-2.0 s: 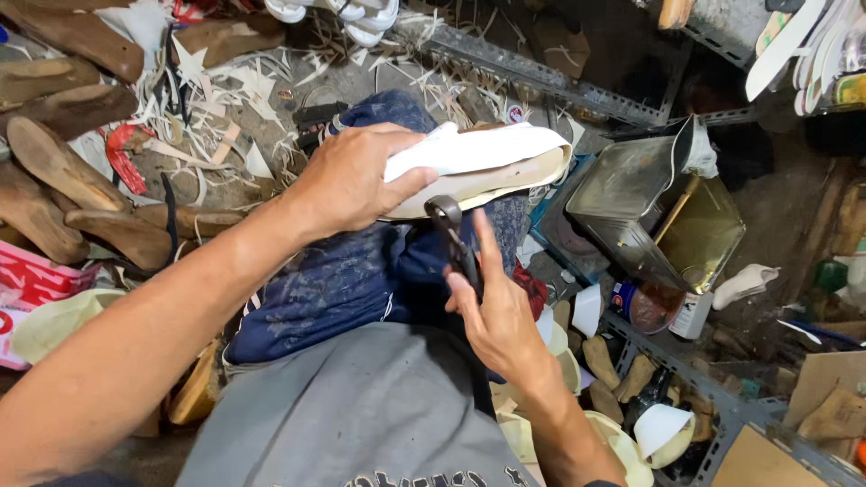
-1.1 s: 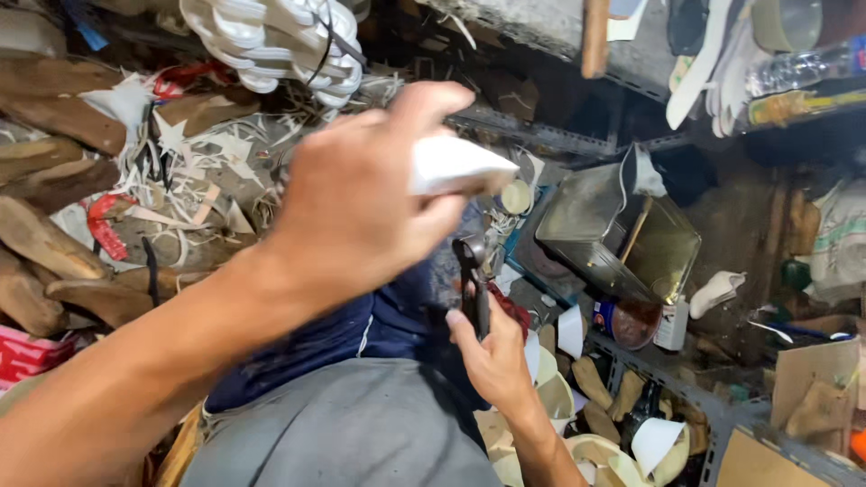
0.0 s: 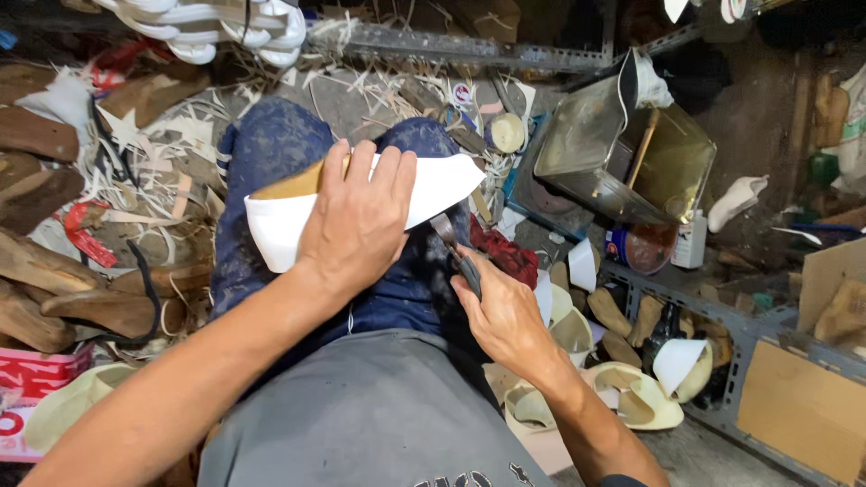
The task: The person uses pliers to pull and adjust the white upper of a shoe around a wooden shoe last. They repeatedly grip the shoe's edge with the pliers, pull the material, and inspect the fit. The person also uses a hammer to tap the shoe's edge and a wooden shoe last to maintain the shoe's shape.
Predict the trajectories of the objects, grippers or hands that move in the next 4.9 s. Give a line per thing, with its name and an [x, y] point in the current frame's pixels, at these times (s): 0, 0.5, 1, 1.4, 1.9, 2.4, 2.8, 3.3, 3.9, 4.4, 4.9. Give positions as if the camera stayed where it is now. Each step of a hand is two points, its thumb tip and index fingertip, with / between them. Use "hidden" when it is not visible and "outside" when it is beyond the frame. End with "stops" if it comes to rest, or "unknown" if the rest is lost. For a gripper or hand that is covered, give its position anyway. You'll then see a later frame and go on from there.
white shoe upper fitted on a wooden last: [363, 206] [371, 176] [373, 167] [368, 170] [367, 207] [374, 182] [372, 190] [365, 182] [375, 210] [377, 170] [388, 161]
metal pliers with dark handles: [457, 257] [463, 233] [459, 219] [470, 302] [504, 247] [502, 224] [503, 226] [471, 235] [476, 265] [477, 217] [470, 201]
left hand: [393, 223]/[408, 158] [402, 208]/[403, 153] [413, 194]/[423, 146] [422, 201]/[419, 148] [408, 216]/[425, 177] [413, 212]/[426, 156] [402, 213]/[416, 147] [410, 214]/[418, 152] [419, 201]/[433, 179] [417, 204]/[421, 148] [423, 188]/[420, 143]
right hand: [457, 277]/[456, 247] [464, 260]/[464, 249] [459, 234]/[453, 230] [469, 306]/[444, 297] [508, 265]/[499, 261] [500, 242]/[490, 261] [505, 247]/[502, 261] [472, 255]/[470, 225] [481, 294]/[476, 284] [477, 247]/[481, 260] [467, 218]/[462, 237]

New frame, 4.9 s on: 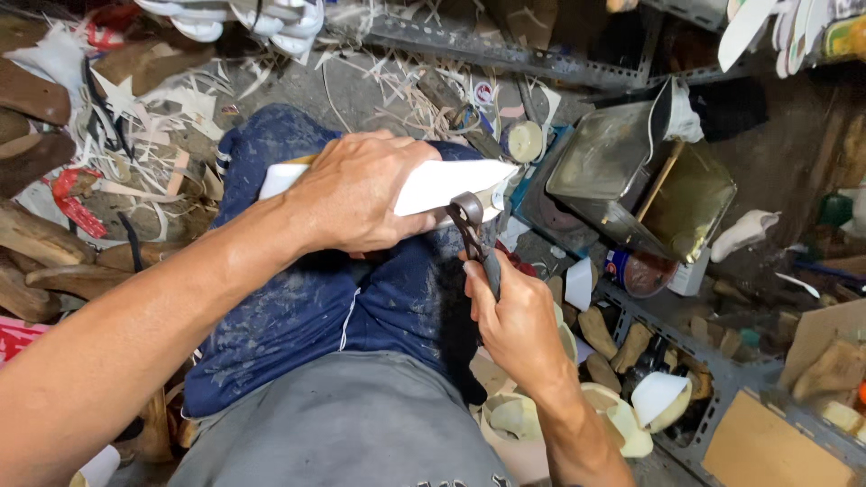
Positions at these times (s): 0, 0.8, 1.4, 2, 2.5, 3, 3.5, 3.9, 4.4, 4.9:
white shoe upper fitted on a wooden last: [395, 189] [396, 193] [397, 196] [383, 194] [371, 206] [386, 214] [388, 205] [383, 259] [373, 265] [364, 239]
metal pliers with dark handles: [478, 243] [475, 241] [476, 240] [455, 267] [453, 269] [463, 248] [457, 244] [535, 262] [514, 264] [489, 281]
left hand: [429, 224]/[432, 172] [429, 224]/[431, 168] [435, 221]/[450, 170] [407, 235]/[467, 181] [446, 234]/[437, 194] [431, 216]/[432, 189] [418, 235]/[430, 185] [428, 322]/[435, 264] [346, 303]/[346, 269] [326, 193]/[378, 178]
right hand: [473, 262]/[464, 279] [469, 258]/[465, 288] [468, 265]/[468, 294] [449, 281]/[448, 282] [448, 278]/[451, 276] [458, 273]/[473, 227] [450, 265]/[472, 220] [508, 271]/[505, 259] [507, 251]/[499, 245] [479, 278]/[467, 272]

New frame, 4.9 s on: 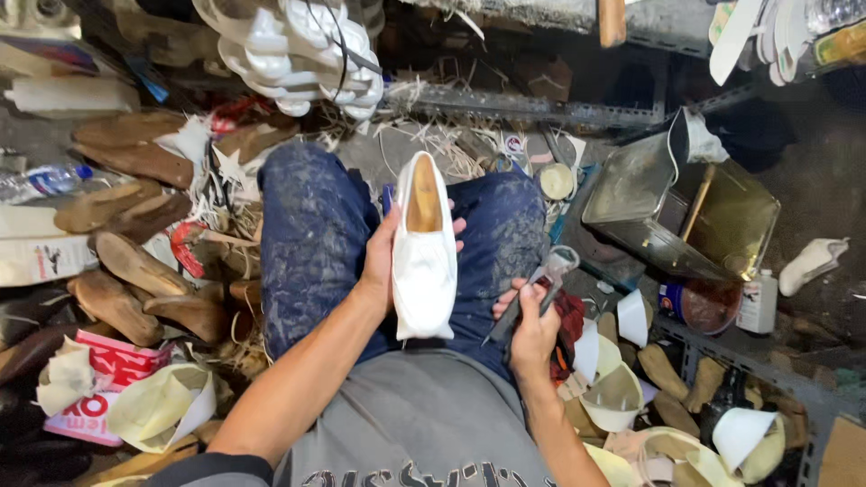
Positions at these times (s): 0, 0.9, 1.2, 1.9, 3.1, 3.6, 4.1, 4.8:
white shoe upper fitted on a wooden last: [425, 246] [418, 232] [420, 235] [423, 247] [404, 234] [406, 231] [407, 233] [399, 224]
left hand: [395, 205]/[435, 197] [360, 191]/[428, 182] [363, 189]/[432, 181] [374, 198]/[451, 191] [362, 212]/[425, 194] [361, 207]/[427, 190] [363, 207]/[431, 192] [360, 192]/[398, 161]

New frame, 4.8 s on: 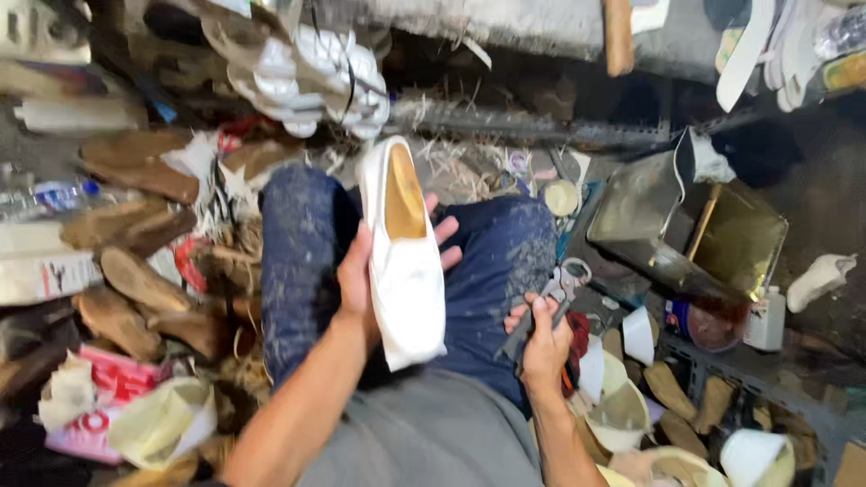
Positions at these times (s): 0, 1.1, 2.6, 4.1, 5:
white shoe upper fitted on a wooden last: [403, 254] [401, 238] [410, 244] [458, 277] [449, 280]
metal pliers with dark handles: [548, 306] [546, 308] [551, 308] [544, 276] [464, 368]
left hand: [365, 223]/[403, 190] [356, 210]/[413, 190] [370, 220]/[433, 195] [462, 250]/[447, 205] [428, 268]/[422, 265]
right hand: [540, 301]/[527, 298] [541, 302]/[529, 300] [545, 305]/[530, 301] [532, 298]/[525, 301] [451, 289]/[499, 237]

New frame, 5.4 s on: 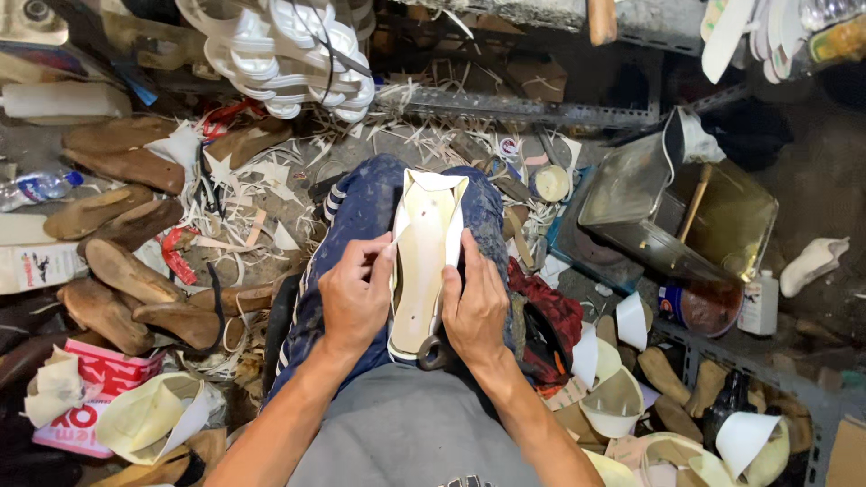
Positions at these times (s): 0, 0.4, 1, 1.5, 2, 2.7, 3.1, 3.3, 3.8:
white shoe upper fitted on a wooden last: [426, 261] [427, 261] [422, 266] [400, 252] [400, 258] [421, 259] [424, 248] [426, 247] [371, 223]
left hand: [388, 247]/[387, 248] [377, 229]/[377, 234] [434, 250]/[408, 203] [393, 230]/[367, 187] [382, 220]/[370, 182] [440, 232]/[456, 188] [440, 235]/[450, 186] [441, 234]/[450, 187] [267, 240]/[311, 142]
right hand: [451, 268]/[466, 233] [438, 272]/[476, 229] [449, 242]/[467, 222] [443, 209]/[435, 192] [453, 215]/[448, 214] [447, 204]/[450, 199] [437, 190]/[436, 174] [442, 165]/[447, 164] [490, 262]/[469, 224]

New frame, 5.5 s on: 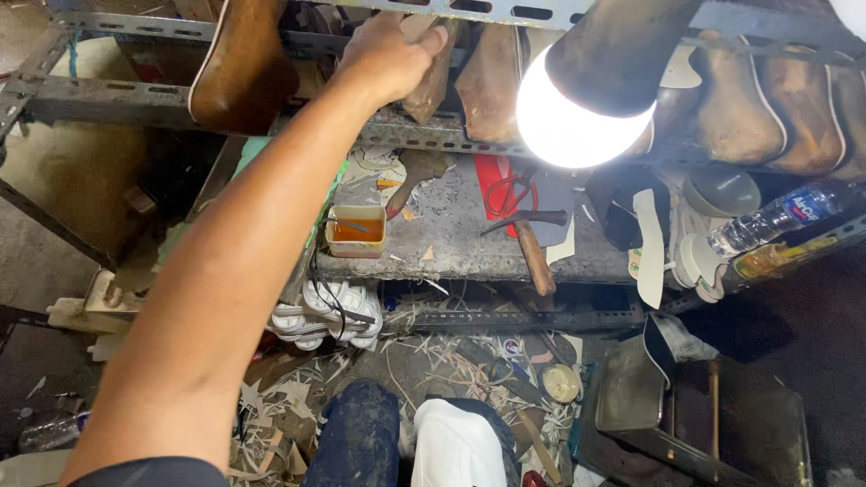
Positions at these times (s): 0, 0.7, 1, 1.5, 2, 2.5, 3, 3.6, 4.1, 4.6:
light brown wooden shoe last: [428, 70] [356, 452] [402, 457] [442, 472] [442, 472] [429, 467] stops
loose white shoe upper: hidden [540, 457] [561, 420] [389, 474] [395, 468] [384, 457] [395, 452] [386, 450] stops
left hand: [444, 29]/[412, 28] [302, 421]/[382, 405] [388, 462]/[420, 441] [284, 471]/[308, 459] [306, 472]/[314, 472] [299, 469]/[301, 468] [313, 452]/[316, 457] [297, 460]/[298, 462] [303, 456]/[307, 462] [309, 442]/[312, 449]

